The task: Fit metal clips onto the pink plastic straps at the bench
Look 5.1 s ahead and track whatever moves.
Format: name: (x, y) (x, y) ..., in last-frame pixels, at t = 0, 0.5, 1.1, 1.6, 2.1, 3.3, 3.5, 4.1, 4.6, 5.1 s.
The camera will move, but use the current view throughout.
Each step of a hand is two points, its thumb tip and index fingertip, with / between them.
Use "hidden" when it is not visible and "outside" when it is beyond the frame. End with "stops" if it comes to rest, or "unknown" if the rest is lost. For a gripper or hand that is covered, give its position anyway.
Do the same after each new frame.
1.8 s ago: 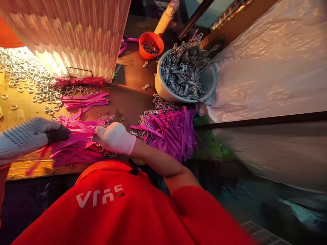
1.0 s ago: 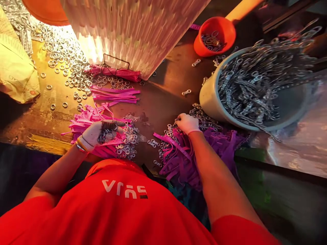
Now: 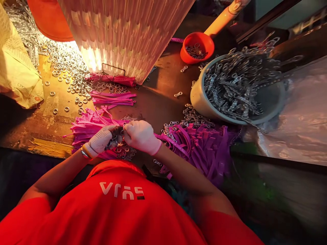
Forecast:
bunch of metal rings: (114, 140) hidden hidden hidden hidden hidden (102, 127) (112, 138) (117, 137) (111, 141)
metal clip: (123, 129) (133, 116) (98, 128) (128, 115) (117, 123) hidden hidden hidden hidden hidden
pink plastic strap: hidden hidden (111, 101) (114, 99) (110, 115) hidden hidden hidden hidden hidden
metal clip: hidden hidden hidden hidden hidden hidden hidden (170, 118) (127, 127) (124, 128)
left hand: (124, 132)/(121, 136) (128, 107)/(127, 112) (131, 101)/(131, 102) (124, 104)/(123, 108) (116, 133)/(115, 132) unknown
right hand: (124, 131)/(126, 131) (132, 117)/(130, 121) (100, 131)/(101, 131) (130, 119)/(126, 116) (120, 125)/(119, 124) (174, 114)/(177, 116) (181, 122)/(183, 122) (171, 119)/(169, 121) (127, 130)/(125, 122) (124, 128)/(125, 123)

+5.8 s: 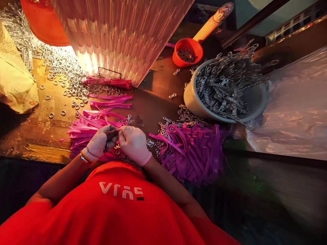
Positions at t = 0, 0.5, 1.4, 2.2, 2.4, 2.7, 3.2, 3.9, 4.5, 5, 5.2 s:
bunch of metal rings: (110, 142) hidden hidden hidden hidden (100, 128) (109, 137) (117, 139) (103, 133) (92, 120) (91, 126)
metal clip: (118, 133) (132, 122) (118, 123) (118, 131) (116, 131) hidden hidden hidden hidden hidden hidden
pink plastic strap: hidden (108, 103) (116, 115) (112, 123) (109, 128) hidden hidden hidden hidden hidden hidden
metal clip: hidden hidden hidden hidden hidden hidden hidden (124, 133) (120, 111) (120, 140) (118, 142)
pink plastic strap: hidden hidden hidden hidden hidden hidden hidden hidden (110, 105) (107, 122) (108, 126)
left hand: (121, 133)/(115, 135) (127, 108)/(127, 108) (118, 127)/(116, 129) (113, 133)/(115, 135) (99, 127)/(103, 125) (103, 112)/(110, 120) (119, 128)/(119, 125) (126, 132)/(120, 137) (111, 121)/(112, 119) (94, 112)/(98, 108) (97, 113)/(102, 110)
right hand: (120, 133)/(118, 134) (133, 123)/(130, 127) (120, 126)/(119, 124) (115, 135)/(120, 132) (113, 135)/(118, 131) (161, 117)/(162, 116) unknown

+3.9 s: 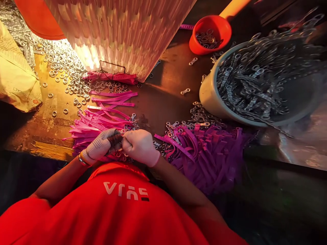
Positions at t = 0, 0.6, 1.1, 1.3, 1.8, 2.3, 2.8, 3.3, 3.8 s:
bunch of metal rings: (115, 144) (102, 136) (91, 121) (89, 129) hidden hidden hidden (108, 135) (111, 139)
metal clip: (123, 137) (123, 109) (119, 144) (116, 148) (113, 133) (117, 136) (127, 138) hidden hidden
pink plastic strap: hidden (109, 106) (106, 123) (105, 130) (112, 129) (111, 133) (111, 142) hidden hidden
metal clip: hidden hidden hidden hidden hidden hidden hidden (167, 122) (128, 129)
left hand: (124, 137)/(119, 141) (110, 123)/(112, 121) (93, 112)/(97, 108) (95, 115)/(100, 112) (112, 139)/(107, 145) (118, 145)/(114, 149) (90, 144)/(94, 136) (111, 122)/(119, 125) (119, 128)/(120, 118)
right hand: (122, 139)/(124, 142) (123, 109)/(125, 109) (119, 146)/(119, 151) (118, 149)/(115, 151) (116, 136)/(116, 135) (118, 144)/(120, 133) (121, 145)/(130, 140) (168, 124)/(170, 123) (128, 132)/(126, 124)

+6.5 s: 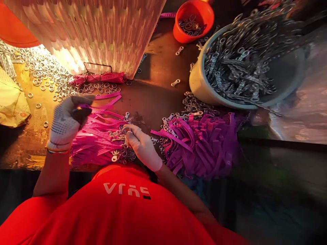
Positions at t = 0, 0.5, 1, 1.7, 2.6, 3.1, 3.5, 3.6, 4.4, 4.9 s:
bunch of metal rings: hidden hidden hidden hidden hidden (102, 144) (103, 150) (108, 151) (118, 149) (120, 135)
metal clip: (126, 129) (121, 130) (117, 136) (122, 135) (121, 139) hidden hidden hidden hidden hidden
pink plastic strap: (97, 109) (116, 127) (116, 126) (121, 129) (105, 137) hidden hidden hidden hidden hidden
metal clip: hidden hidden hidden hidden hidden hidden (143, 124) (129, 134) (126, 141) (128, 128)
left hand: (95, 111)/(94, 109) (121, 135)/(115, 143) (118, 145)/(117, 148) (120, 145)/(123, 146) (90, 138)/(96, 135) (100, 122)/(114, 128) (113, 141)/(115, 138) (119, 142)/(117, 146) (128, 149)/(125, 151) (130, 124)/(123, 129)
right hand: (127, 133)/(122, 129) (125, 138)/(122, 131) (121, 140)/(119, 136) (124, 137)/(121, 131) (117, 146)/(123, 140) (164, 121)/(164, 119) (146, 126)/(143, 123) (132, 138)/(127, 131) (123, 144)/(127, 144) (127, 129)/(126, 132)

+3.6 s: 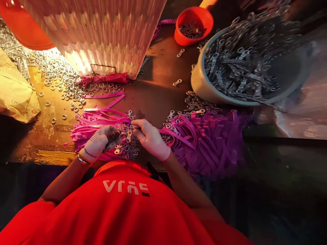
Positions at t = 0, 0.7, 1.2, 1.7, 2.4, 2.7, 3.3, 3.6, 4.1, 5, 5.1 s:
bunch of metal rings: (111, 140) (120, 138) (123, 126) hidden hidden hidden hidden hidden (98, 135) (111, 142) (111, 143)
metal clip: (131, 126) (128, 132) (130, 121) (135, 119) (113, 121) (121, 125) (119, 133) (116, 138) hidden hidden hidden
pink plastic strap: (105, 95) (105, 95) (105, 95) (106, 105) (109, 123) (117, 119) (116, 132) (111, 135) hidden hidden hidden
left hand: (122, 132)/(119, 136) (130, 138)/(127, 140) (132, 116)/(126, 120) unknown
right hand: (134, 130)/(129, 124) (126, 136)/(129, 137) (130, 121)/(129, 126) (136, 120)/(133, 121) (117, 124)/(115, 121) (128, 127)/(124, 125) (120, 137)/(123, 133) (111, 142)/(120, 138) (168, 112)/(175, 111) (122, 133)/(119, 131) (121, 134)/(123, 134)

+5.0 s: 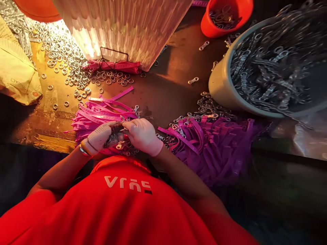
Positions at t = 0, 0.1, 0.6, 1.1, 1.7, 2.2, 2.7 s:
pink plastic strap: (122, 94) (122, 94) (126, 92) (120, 100) (115, 118) (107, 122) (111, 131)
metal clip: (124, 126) (125, 127) (147, 111) (134, 109) (120, 127) (117, 134) (126, 133)
left hand: (123, 127)/(123, 131) (125, 130)/(122, 133) (131, 99)/(132, 100) (127, 96)/(126, 103) (115, 134)/(115, 137) (114, 141)/(112, 144) (103, 131)/(106, 130)
right hand: (125, 129)/(123, 126) (125, 130)/(126, 130) (146, 114)/(141, 116) (135, 112)/(130, 107) (123, 129)/(122, 126) (114, 141)/(119, 133) (124, 140)/(131, 135)

